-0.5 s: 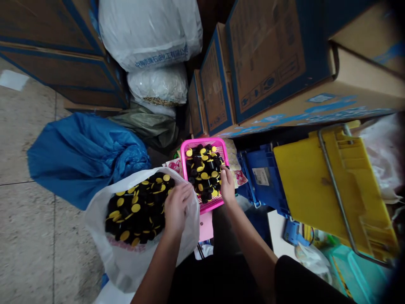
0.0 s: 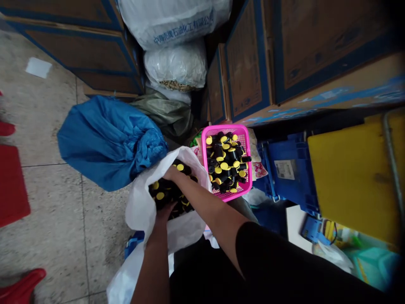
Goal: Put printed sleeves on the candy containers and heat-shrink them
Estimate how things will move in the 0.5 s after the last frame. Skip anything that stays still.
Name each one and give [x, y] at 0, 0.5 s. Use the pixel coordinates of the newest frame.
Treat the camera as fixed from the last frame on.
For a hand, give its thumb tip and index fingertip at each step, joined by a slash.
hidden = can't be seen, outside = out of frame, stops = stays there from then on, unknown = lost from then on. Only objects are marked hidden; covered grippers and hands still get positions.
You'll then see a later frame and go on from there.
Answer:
left hand: [150, 197]/[160, 190] [148, 189]/[159, 181]
right hand: [154, 173]/[156, 169] [145, 192]/[148, 184]

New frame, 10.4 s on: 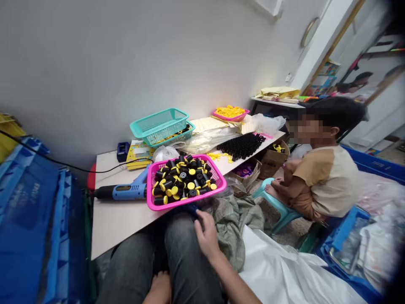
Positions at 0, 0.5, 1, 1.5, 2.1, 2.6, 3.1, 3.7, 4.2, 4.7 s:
small black container: hidden hidden hidden hidden hidden hidden [188, 208] [201, 220] [173, 230] [157, 224]
right hand: [199, 219]/[197, 209] [206, 182]/[205, 177] [220, 180]/[221, 178] [217, 181]/[218, 177] [232, 158]/[236, 157] [233, 155]/[235, 155] [195, 213]/[191, 210] [238, 171]/[241, 164] unknown

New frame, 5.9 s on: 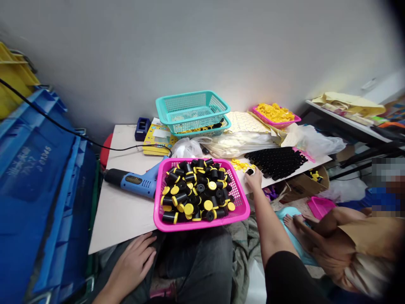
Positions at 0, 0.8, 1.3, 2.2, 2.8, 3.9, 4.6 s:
left hand: [153, 254]/[155, 254] [153, 254]/[155, 253] [157, 250]/[158, 252] [193, 216]/[196, 201] [194, 217]/[198, 202] [156, 270]/[163, 269] [171, 254]/[178, 252]
right hand: [248, 170]/[253, 168] [253, 172]/[256, 170] [269, 178]/[276, 175] [218, 224]/[218, 212] [209, 214]/[210, 205] [206, 209]/[213, 200] [226, 207]/[224, 201]

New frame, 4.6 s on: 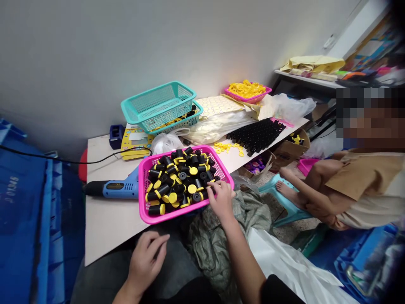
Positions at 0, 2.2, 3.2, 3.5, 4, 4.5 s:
pink basket of black and yellow containers: [184, 182] [190, 235] outside stops
bunch of yellow printed sleeves: hidden [189, 136] [143, 303] outside outside outside
single yellow printed sleeve: hidden hidden hidden hidden [114, 284] [135, 277]
left hand: [161, 241]/[168, 237] [192, 131]/[191, 135] [149, 289]/[154, 267] [118, 292]/[126, 287] [109, 286]/[117, 260] [132, 271]/[144, 265]
right hand: [209, 187]/[208, 182] [241, 235]/[234, 231] [173, 250]/[181, 235] [132, 269]/[141, 243] [140, 262]/[147, 253] [163, 273]/[169, 250]

